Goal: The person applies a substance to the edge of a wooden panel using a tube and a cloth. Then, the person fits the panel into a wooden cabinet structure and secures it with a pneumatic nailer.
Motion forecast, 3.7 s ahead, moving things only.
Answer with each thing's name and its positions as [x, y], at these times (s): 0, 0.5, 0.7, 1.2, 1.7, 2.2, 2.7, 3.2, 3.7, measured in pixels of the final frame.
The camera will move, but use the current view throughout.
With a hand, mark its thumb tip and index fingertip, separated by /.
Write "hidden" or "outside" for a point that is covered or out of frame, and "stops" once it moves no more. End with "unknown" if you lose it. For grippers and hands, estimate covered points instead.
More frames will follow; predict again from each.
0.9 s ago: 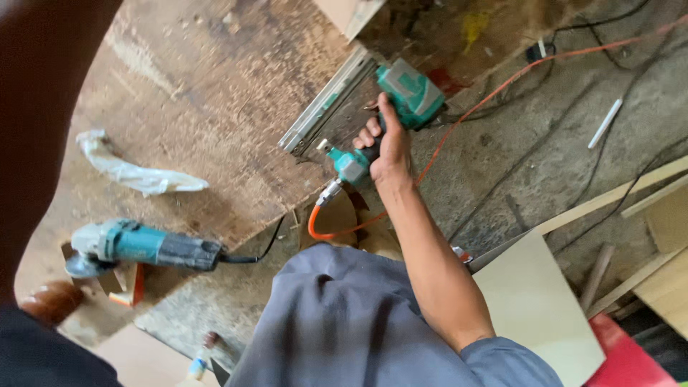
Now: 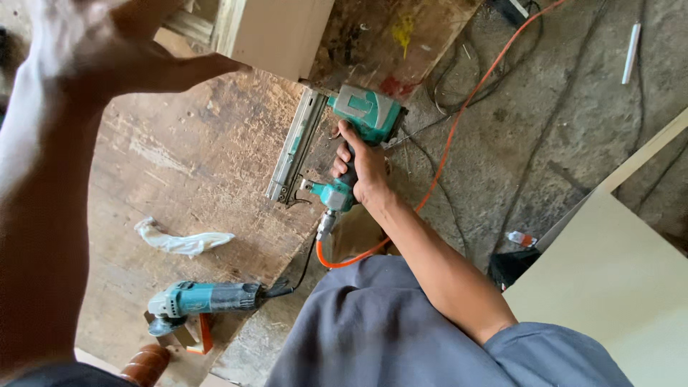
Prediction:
teal pneumatic nailer: [339, 138] [337, 141] [339, 141] [334, 147] [332, 148] [331, 152] [331, 153] stops
right hand: [340, 123]/[336, 135] [338, 125]/[338, 139] [338, 124]/[339, 141] [338, 128]/[338, 143] [336, 130]/[336, 146] [337, 134]/[331, 152] [336, 133]/[332, 151] [338, 138]/[324, 151] [342, 140]/[333, 150]

